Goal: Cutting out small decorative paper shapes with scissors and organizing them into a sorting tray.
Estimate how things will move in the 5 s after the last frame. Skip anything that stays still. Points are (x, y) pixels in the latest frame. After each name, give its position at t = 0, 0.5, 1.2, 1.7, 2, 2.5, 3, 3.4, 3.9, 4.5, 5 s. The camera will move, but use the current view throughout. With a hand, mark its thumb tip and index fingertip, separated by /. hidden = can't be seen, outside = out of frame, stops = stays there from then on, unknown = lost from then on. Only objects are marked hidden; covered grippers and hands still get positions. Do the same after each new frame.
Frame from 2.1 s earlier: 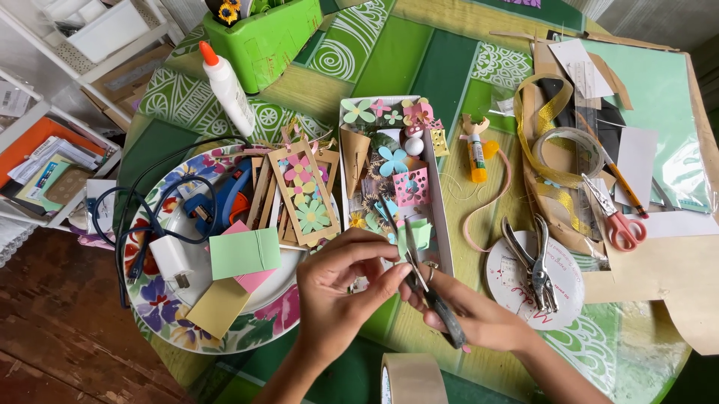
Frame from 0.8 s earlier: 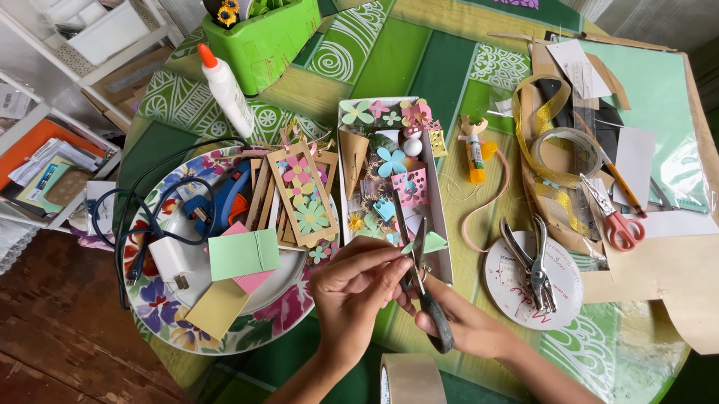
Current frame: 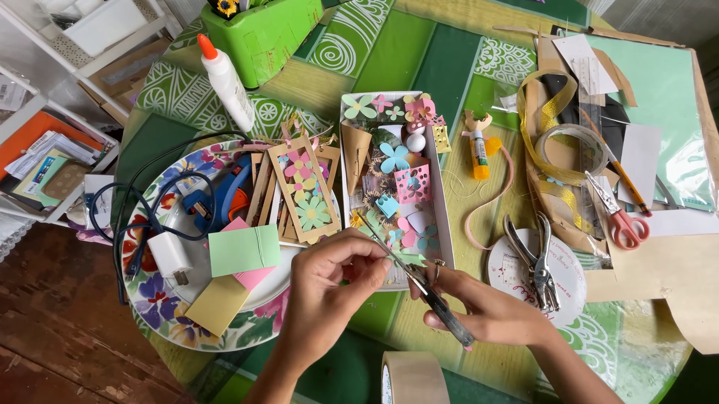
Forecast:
black-handled scissors: (424, 287) (422, 286) (430, 287) (425, 274) (420, 278) (418, 290) (425, 287) (432, 293) (431, 288) (431, 287) (443, 248)
small folded green paper piece: (404, 258) (425, 248) (406, 257) (416, 252) (409, 252) (412, 256) (403, 254) stops
left hand: (390, 264)/(391, 264) (405, 263)/(408, 251) (396, 263)/(395, 266) (404, 262)/(408, 254) (394, 257)/(398, 253) (399, 260)/(398, 261) (396, 264)/(393, 266) (397, 272)/(396, 275) (398, 267)/(396, 270) stops
right hand: (422, 317)/(413, 302) (417, 315)/(388, 279) (428, 315)/(420, 303) (426, 308)/(412, 298) (417, 312)/(408, 302) (419, 321)/(387, 265) (426, 320)/(417, 305) (433, 324)/(423, 306) (431, 320)/(429, 310) (432, 319)/(428, 309) (442, 276)/(431, 272)

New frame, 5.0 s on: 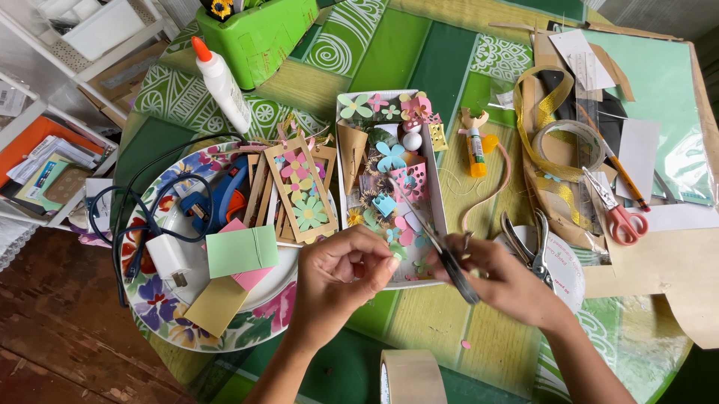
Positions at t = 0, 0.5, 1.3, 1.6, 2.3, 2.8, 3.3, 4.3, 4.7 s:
black-handled scissors: (439, 246) (483, 211) (465, 205) stops
tiny green paper flower cutout: hidden (386, 243) (446, 279) (450, 277) (447, 281) (451, 276) (448, 276) (449, 277) (442, 271)
left hand: (395, 265)/(392, 267) (388, 253)/(384, 253) (437, 288)/(440, 267) (441, 295)/(445, 268) (440, 287)/(444, 251) (446, 287)/(444, 249) (444, 284)/(444, 252) (438, 279)/(443, 250) (434, 275)/(431, 246)
right hand: (439, 274)/(428, 270) (492, 227)/(508, 233) (455, 284)/(451, 274) (455, 287)/(452, 276) (458, 283)/(450, 271) (456, 279)/(449, 274) (457, 283)/(446, 275) (462, 280)/(452, 277) (451, 278)/(449, 270)

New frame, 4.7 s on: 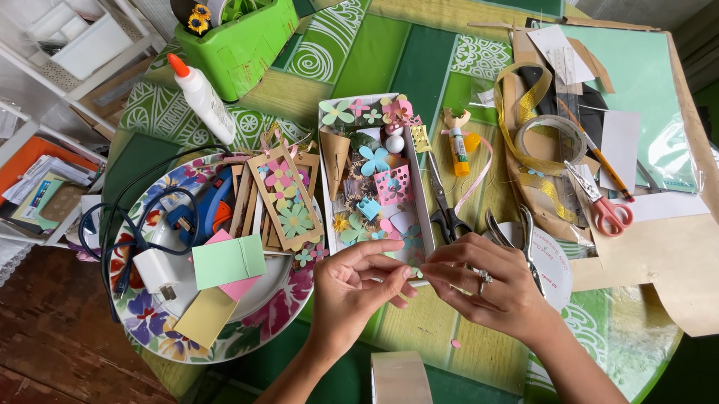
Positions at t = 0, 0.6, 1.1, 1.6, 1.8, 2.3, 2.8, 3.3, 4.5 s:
small folded green paper piece: (382, 256) (382, 256) (382, 256) (382, 256) (382, 256) (382, 256) (382, 256) (389, 255) (417, 264)
tiny green paper flower cutout: (417, 272) (412, 269) (412, 262) (410, 258) (410, 263) (405, 267) (374, 281) hidden hidden
left hand: (409, 276)/(407, 248) (422, 286)/(412, 248) (410, 273)/(403, 248) (400, 267)/(400, 239) (405, 270)/(405, 243) (405, 272)/(406, 275) (374, 283)/(368, 288) (369, 263)/(372, 237) (407, 265)/(410, 253)
right hand: (426, 278)/(423, 271) (428, 280)/(420, 267) (422, 268)/(420, 273) (430, 258)/(419, 263) (420, 262)/(420, 269) (412, 267)/(411, 273) (395, 257)/(391, 241) (405, 254)/(402, 250) (418, 268)/(408, 247)

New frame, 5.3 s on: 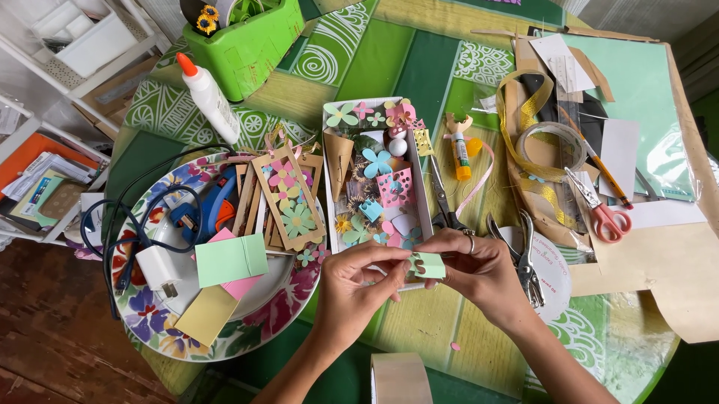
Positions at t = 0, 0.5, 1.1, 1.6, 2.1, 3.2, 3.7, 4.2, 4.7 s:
small folded green paper piece: (427, 266) (424, 272) (416, 272) (421, 274) (422, 274) (417, 267) (419, 276) (423, 283) (416, 256)
left hand: (409, 270)/(413, 257) (406, 273)/(416, 270) (400, 268)/(412, 283) (408, 273)/(413, 282) (406, 269)/(414, 274) (411, 273)/(418, 277) (415, 278)/(418, 283) (411, 278)/(413, 291) (405, 276)/(418, 272)
right hand: (427, 267)/(416, 253) (435, 265)/(424, 265) (436, 272)/(421, 273) (435, 269)/(423, 272) (436, 267)/(422, 272) (439, 268)/(421, 271) (421, 279)/(417, 276) (428, 284)/(423, 284) (445, 273)/(432, 262)

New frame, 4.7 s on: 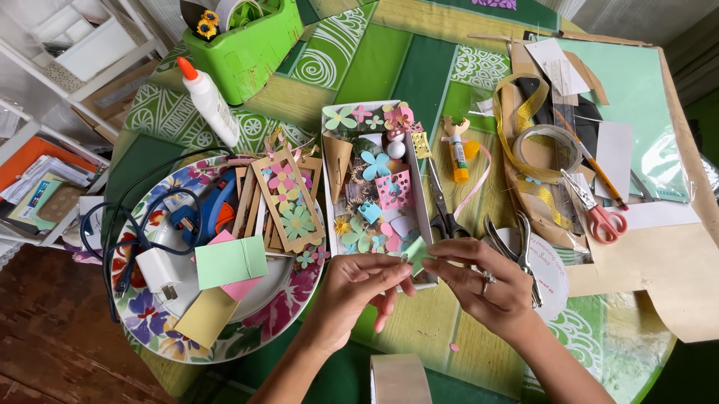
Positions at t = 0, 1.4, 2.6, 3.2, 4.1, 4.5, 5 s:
small folded green paper piece: (416, 255) (425, 262) (415, 257) (419, 259) (417, 254) (392, 235) (386, 231)
left hand: (405, 275)/(417, 271) (415, 277)/(419, 278) (411, 277)/(415, 267) (418, 278)/(422, 273) (415, 273)/(423, 268) (391, 253)/(400, 258) (388, 251)/(389, 253)
right hand: (444, 272)/(431, 260) (427, 262)/(426, 264) (421, 268)/(420, 267) (428, 261)/(428, 267) (477, 211)/(443, 239) (437, 255)/(456, 251) (447, 244)/(456, 227)

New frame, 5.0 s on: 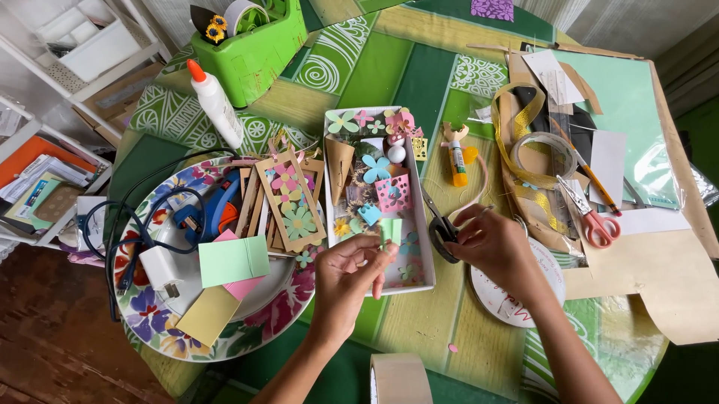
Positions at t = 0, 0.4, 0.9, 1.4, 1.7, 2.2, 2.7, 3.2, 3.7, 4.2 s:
black-handled scissors: (440, 223) (441, 211) (455, 209) (440, 218) (445, 212) (400, 265) (401, 284) stops
small folded green paper piece: (390, 232) (404, 244) (412, 250) (408, 258) (420, 255) (344, 224) (370, 234) (374, 233) (373, 235) (368, 237)
left hand: (392, 252)/(393, 254) (405, 264)/(406, 257) (410, 269)/(411, 265) (403, 255)/(412, 277) (414, 269)/(417, 271) (345, 242)/(346, 257) (368, 257)/(370, 256) (371, 253)/(373, 255) (373, 258)/(375, 251) (372, 254)/(373, 258)
right hand: (447, 248)/(456, 231) (448, 263)/(441, 213) (428, 253)/(439, 218) (421, 268)/(432, 243) (426, 258)/(433, 224) (411, 315)/(384, 270) (396, 320)/(392, 257) (392, 316)/(385, 255) stops

